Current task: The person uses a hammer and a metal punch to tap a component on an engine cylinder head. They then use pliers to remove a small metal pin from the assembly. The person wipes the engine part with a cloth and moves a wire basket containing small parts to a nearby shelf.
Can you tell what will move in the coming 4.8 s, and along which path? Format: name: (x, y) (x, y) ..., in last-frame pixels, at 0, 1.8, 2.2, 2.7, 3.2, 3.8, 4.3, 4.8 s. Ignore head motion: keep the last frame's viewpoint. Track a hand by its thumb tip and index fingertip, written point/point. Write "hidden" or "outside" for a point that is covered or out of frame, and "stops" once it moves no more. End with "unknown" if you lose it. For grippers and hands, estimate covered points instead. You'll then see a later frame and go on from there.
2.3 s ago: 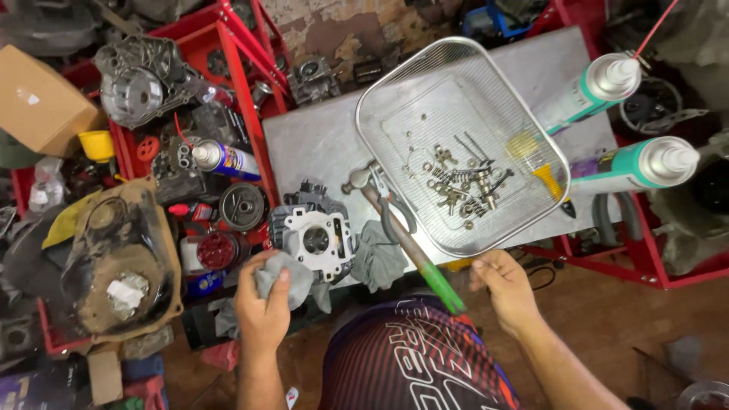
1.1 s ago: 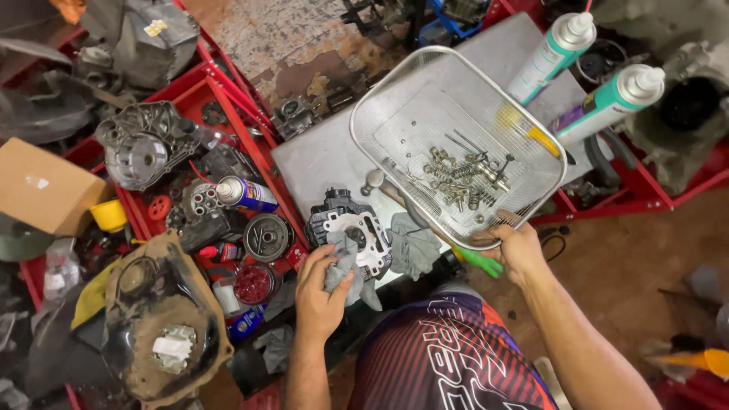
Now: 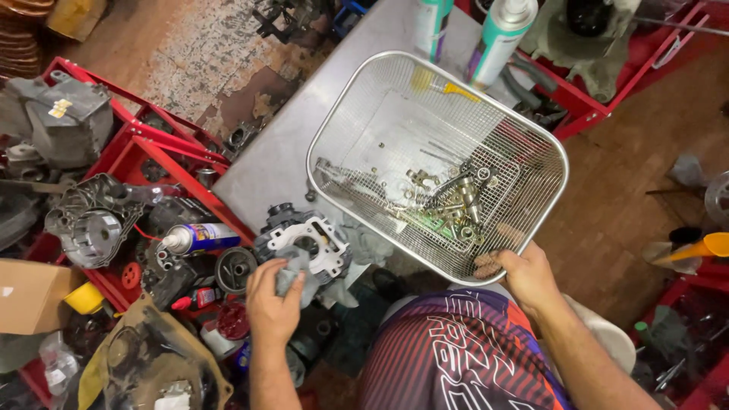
wire mesh basket: (439, 170) outside outside outside outside outside outside outside
pile of small metal engine parts: (453, 199) outside outside outside outside outside outside outside
small gray cloth: (296, 276) (392, 95) (391, 108) (401, 118) (401, 119) (403, 112) stops
left hand: (300, 276)/(288, 265) (380, 73)/(373, 80) (385, 82)/(376, 85) (391, 87)/(381, 88) (390, 89)/(380, 90) (392, 83)/(382, 83) stops
right hand: (499, 261)/(496, 229) outside outside outside outside outside outside outside

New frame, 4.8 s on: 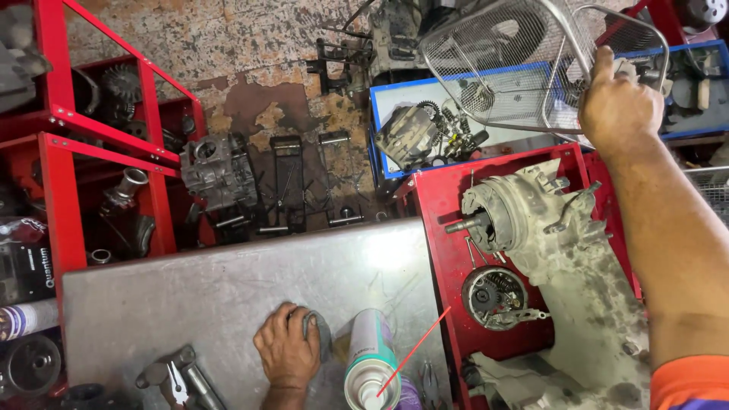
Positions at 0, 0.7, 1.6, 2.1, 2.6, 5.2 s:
wire mesh basket: (530, 66) (523, 75) (626, 74) (632, 226) outside hidden
small gray cloth: (317, 333) (317, 333) (319, 325) (309, 343) (299, 347) (299, 347)
left hand: (313, 322)/(306, 310) (313, 319)/(306, 309) (315, 318)/(307, 308) (300, 341)/(291, 326) outside outside
right hand: (598, 94)/(607, 48) (598, 109)/(611, 62) (706, 149)/(686, 154) unknown

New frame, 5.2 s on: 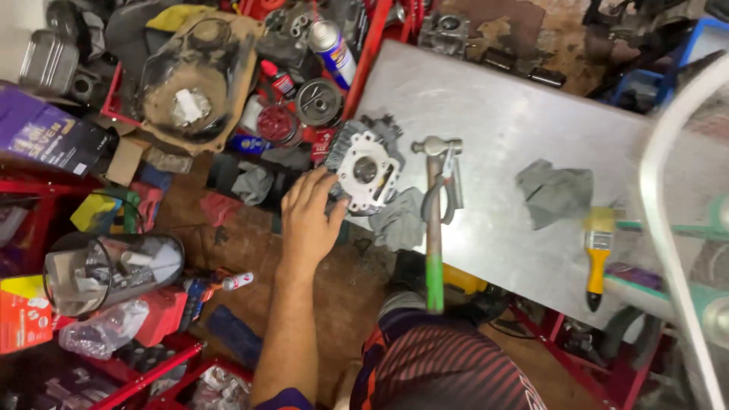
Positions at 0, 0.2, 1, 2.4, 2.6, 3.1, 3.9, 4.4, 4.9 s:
wire mesh basket: hidden (587, 187) (512, 152) (494, 148) stops
engine cylinder head: (366, 166) (366, 166) (359, 168) (363, 158) (362, 155) (372, 144) (356, 136) (357, 136) (355, 145)
left hand: (345, 202)/(336, 178) (332, 204)/(321, 178) (329, 190)/(312, 165) (346, 191)/(337, 131) (337, 182)/(340, 132) (334, 167)/(359, 132) (319, 129)/(345, 119) (324, 123)/(349, 114) (321, 129)/(344, 114)

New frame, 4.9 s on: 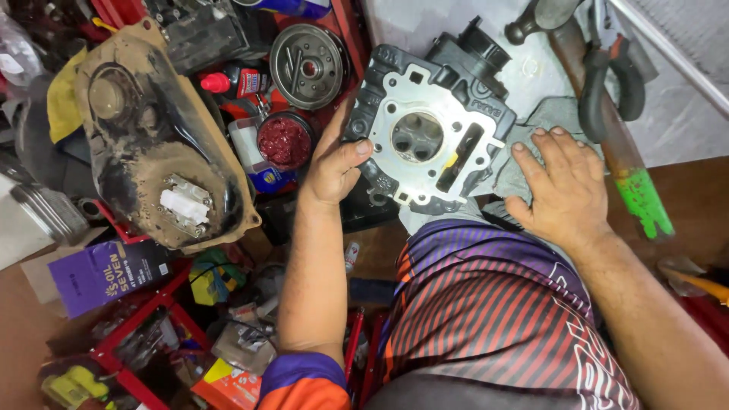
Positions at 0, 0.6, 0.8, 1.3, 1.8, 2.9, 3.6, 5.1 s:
crumpled gray-green cloth: (544, 134) (530, 153) (559, 139) (561, 112) (571, 115) (537, 164) (543, 166) (640, 132)
engine cylinder head: (431, 128) (423, 141) (419, 144) (434, 145) (433, 145) (477, 122) (494, 108) (501, 113)
left hand: (367, 145)/(373, 86) (368, 159)/(365, 106) (369, 161)/(354, 111) (391, 169)/(369, 128) (400, 169)/(367, 125) (404, 150)/(395, 123) (429, 149)/(404, 111) (510, 242)/(519, 197)
right hand: (512, 192)/(518, 149) (544, 180)/(535, 154) (572, 171)/(584, 131) (570, 135)/(604, 78) (591, 150)/(616, 98) (536, 158)/(549, 131) (544, 147)/(555, 129) (680, 138)/outside

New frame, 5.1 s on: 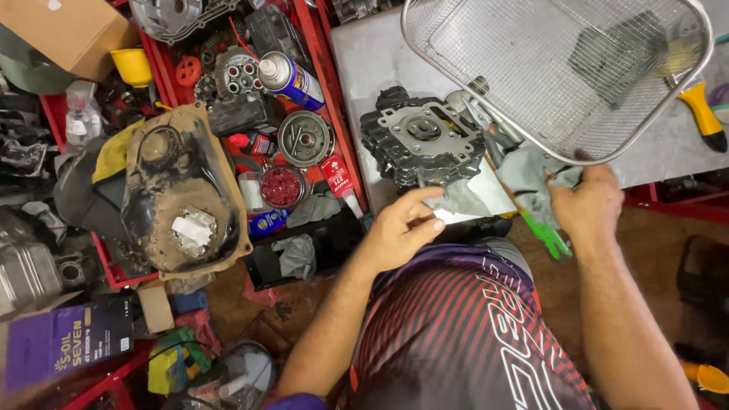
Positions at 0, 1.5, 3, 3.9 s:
crumpled gray-green cloth: (533, 179) (574, 195) stops
engine cylinder head: (424, 139) (412, 185) (450, 190) (452, 187)
gray-handled needle-nose pliers: (493, 134) (542, 204) (485, 265) (473, 258)
left hand: (440, 226)/(442, 194) (380, 195)/(374, 174) (466, 170)/(434, 136) (468, 170)/(438, 138)
right hand: (549, 175)/(576, 152) (544, 231)/(527, 233) (484, 290)/(466, 284) (464, 286)/(453, 279)

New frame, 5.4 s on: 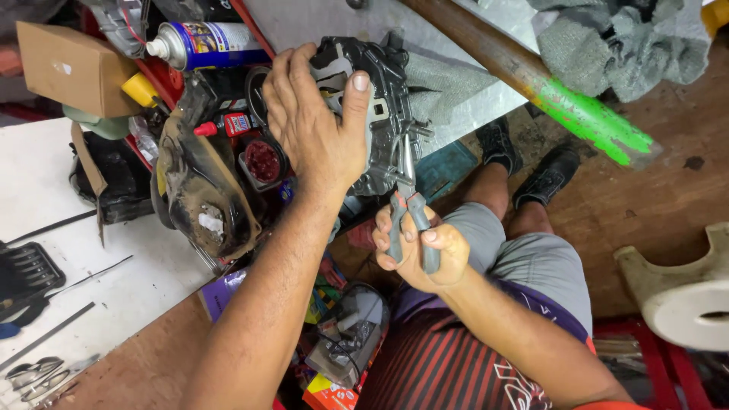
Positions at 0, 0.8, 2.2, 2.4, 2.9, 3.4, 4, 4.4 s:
engine cylinder head: (364, 112) (364, 112) (350, 114) (350, 110) (352, 105) (351, 121) (303, 126) (303, 126)
gray-handled needle-nose pliers: (408, 205) (417, 211) outside (506, 173) (469, 146) (511, 149) (534, 198) (686, 61)
small metal pin: hidden hidden hidden hidden (406, 157) (422, 173) (427, 187) (461, 14)
left hand: (360, 78)/(313, 48) (362, 82)/(314, 51) (350, 73)/(294, 49) (349, 77)/(296, 48) (349, 71)/(296, 45) (354, 79)/(295, 53) (410, 200)/(387, 101) (454, 25)/outside
right hand: (428, 241)/(412, 240) (438, 236)/(412, 220) (666, 127)/(690, 74) (530, 245)/(523, 196) (521, 183)/(506, 146) (572, 199)/(528, 153) (566, 258)/(566, 238) (675, 155)/outside

